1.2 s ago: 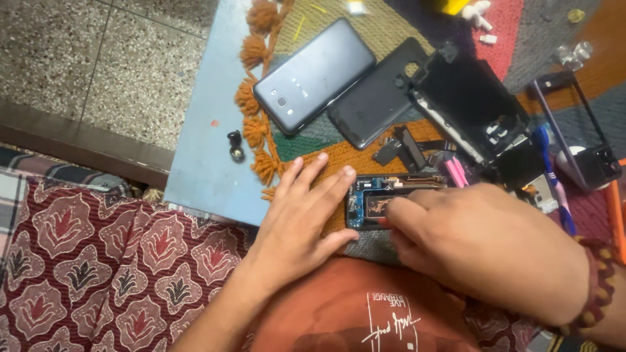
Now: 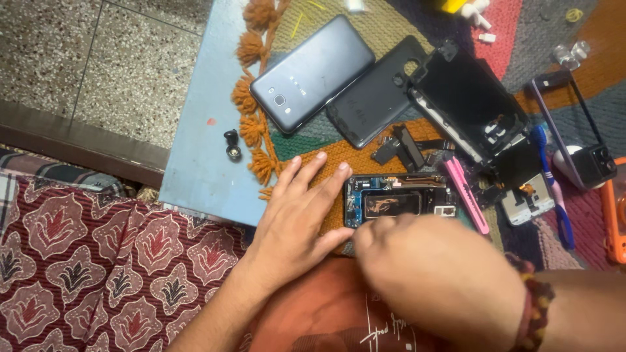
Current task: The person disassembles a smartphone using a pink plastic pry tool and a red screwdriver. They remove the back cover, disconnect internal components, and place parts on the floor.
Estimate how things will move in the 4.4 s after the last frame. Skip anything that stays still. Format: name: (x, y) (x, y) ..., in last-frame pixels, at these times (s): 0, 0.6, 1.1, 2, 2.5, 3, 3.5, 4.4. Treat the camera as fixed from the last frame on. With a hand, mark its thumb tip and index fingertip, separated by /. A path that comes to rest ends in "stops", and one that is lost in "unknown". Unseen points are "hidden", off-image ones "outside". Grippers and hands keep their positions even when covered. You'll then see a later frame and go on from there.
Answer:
red screwdriver: hidden hidden hidden hidden hidden hidden (413, 220) (466, 256)
left hand: (350, 236)/(343, 165) (340, 235)/(342, 168) (346, 236)/(342, 165) (341, 234)/(346, 170) (341, 235)/(345, 170) (351, 241)/(352, 185) (366, 223)/(371, 210) (350, 249)/(350, 175)
right hand: (388, 267)/(389, 250) (374, 269)/(375, 250) (388, 273)/(387, 255) (388, 268)/(375, 245) (390, 274)/(378, 245) (421, 281)/(398, 248) (441, 252)/(433, 226) (468, 268)/(478, 248)

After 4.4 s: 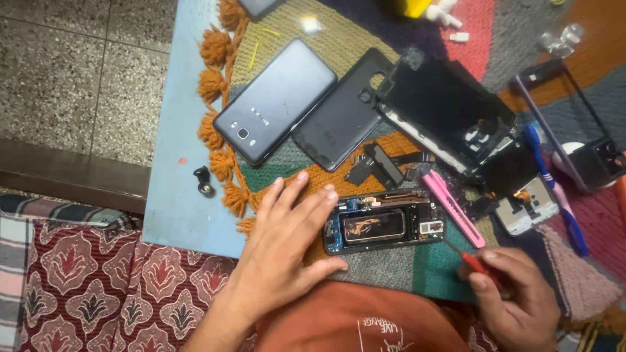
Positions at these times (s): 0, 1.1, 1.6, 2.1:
left hand: (344, 268)/(333, 194) (344, 267)/(342, 233) (369, 339)/(369, 305) unknown
right hand: (476, 277)/(486, 254) (461, 276)/(477, 266) unknown

